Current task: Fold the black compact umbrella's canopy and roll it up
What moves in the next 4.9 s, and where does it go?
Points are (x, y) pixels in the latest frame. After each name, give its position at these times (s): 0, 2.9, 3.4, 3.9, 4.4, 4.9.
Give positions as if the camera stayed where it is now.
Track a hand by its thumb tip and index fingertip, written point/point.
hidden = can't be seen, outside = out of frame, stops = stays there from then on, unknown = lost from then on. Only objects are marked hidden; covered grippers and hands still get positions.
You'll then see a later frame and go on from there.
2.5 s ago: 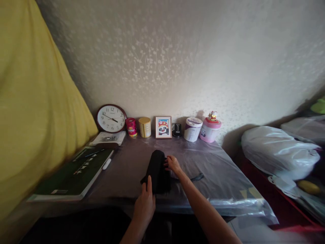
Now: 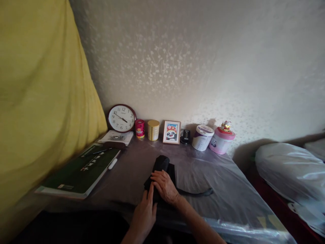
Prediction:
black compact umbrella: (160, 176) (162, 187) (175, 172) (181, 171) (179, 175) (179, 177)
right hand: (155, 182)/(149, 179) (164, 171)/(168, 168) (180, 162)/(177, 160) (182, 165)/(184, 163) (177, 168)/(179, 166) (178, 169)/(178, 167)

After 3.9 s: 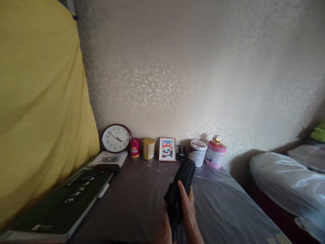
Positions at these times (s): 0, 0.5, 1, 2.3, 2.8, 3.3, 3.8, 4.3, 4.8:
black compact umbrella: (180, 190) (178, 195) (178, 197) (176, 202) (174, 203) (165, 204) (164, 205) (164, 207) (162, 209)
left hand: (171, 240)/(164, 208) outside/(166, 211) outside/(166, 208) outside/(163, 207) outside/(161, 202) (158, 233)/(160, 202) (157, 233)/(163, 207) (156, 236)/(161, 211) (156, 239)/(159, 210)
right hand: (180, 183)/(182, 180) (175, 186)/(176, 185) (176, 187)/(176, 186) (172, 193)/(174, 191) (171, 194)/(172, 192) unknown

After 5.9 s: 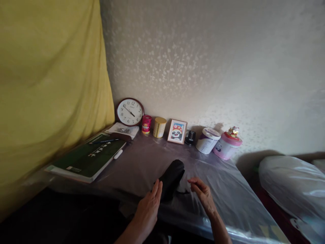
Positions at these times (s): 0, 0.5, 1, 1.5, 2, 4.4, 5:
black compact umbrella: (169, 180) (165, 180) (167, 180) (169, 176) (170, 179) (173, 170) (177, 177)
left hand: (150, 207)/(162, 183) (150, 192)/(148, 176) (144, 200)/(155, 175) (157, 197)/(157, 182) (151, 194)/(154, 174) (164, 193)/(164, 185) (161, 194)/(164, 170)
right hand: (192, 184)/(189, 182) (195, 190)/(191, 188) (197, 193)/(192, 189) (201, 193)/(195, 189) (200, 192)/(195, 188) (185, 182)/(190, 188) (204, 194)/(205, 198)

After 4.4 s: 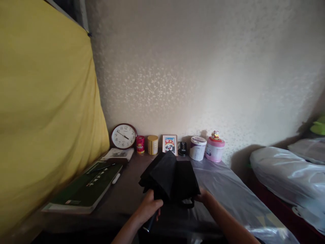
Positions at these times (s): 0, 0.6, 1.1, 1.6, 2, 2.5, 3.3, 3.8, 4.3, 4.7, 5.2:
black compact umbrella: (168, 180) (174, 186) (176, 186) (178, 190) (177, 194) (178, 196) (180, 194) (180, 194) (178, 190) (178, 189) (176, 191)
left hand: (162, 202)/(162, 195) (161, 206)/(161, 182) (165, 207)/(162, 184) (161, 213)/(162, 190) (159, 218)/(165, 199) (164, 216)/(172, 192) (159, 217)/(172, 194) (160, 213)/(170, 191) (163, 211)/(169, 189) (163, 212)/(169, 190) (163, 213)/(168, 193)
right hand: (181, 189)/(186, 193) (201, 198)/(203, 201) (186, 175)/(178, 172) (184, 169)/(180, 169) (168, 173)/(166, 175) (167, 175)/(167, 177) (179, 168)/(177, 168) (187, 168)/(184, 168) (204, 196)/(195, 192) (192, 182)/(186, 181) (170, 171)/(166, 172)

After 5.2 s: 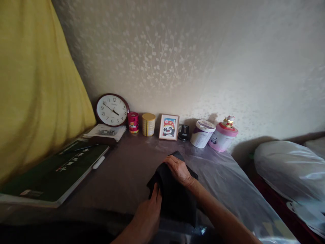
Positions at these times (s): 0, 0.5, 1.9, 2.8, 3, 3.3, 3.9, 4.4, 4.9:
left hand: (153, 212)/(162, 187) (155, 205)/(158, 189) (150, 206)/(158, 187) (156, 205)/(158, 185) (155, 206)/(159, 186) (154, 207)/(160, 192) (157, 213)/(168, 188) (149, 208)/(165, 188) (149, 209)/(164, 186)
right hand: (167, 164)/(162, 163) (161, 167)/(157, 167) (187, 160)/(183, 157) (189, 176)/(181, 173) (176, 165)/(169, 164) (162, 166)/(158, 164) (160, 168)/(157, 169) (166, 184)/(160, 179) (176, 155)/(172, 156)

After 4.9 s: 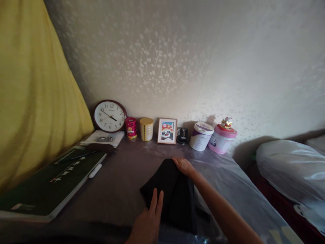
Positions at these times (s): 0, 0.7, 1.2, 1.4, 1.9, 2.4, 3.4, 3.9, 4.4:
left hand: (148, 220)/(162, 193) (153, 210)/(156, 185) (154, 209)/(155, 185) (153, 211)/(155, 186) (152, 216)/(156, 192) (150, 217)/(156, 197) (147, 217)/(163, 195) (147, 217)/(163, 195) (147, 219)/(159, 193)
right hand: (174, 160)/(171, 160) (200, 192)/(189, 184) (195, 190)/(188, 188) (193, 184)/(187, 183) (168, 164)/(163, 163) (156, 170)/(153, 170) (161, 190)/(156, 188) (172, 166)/(168, 161) (164, 164)/(160, 165)

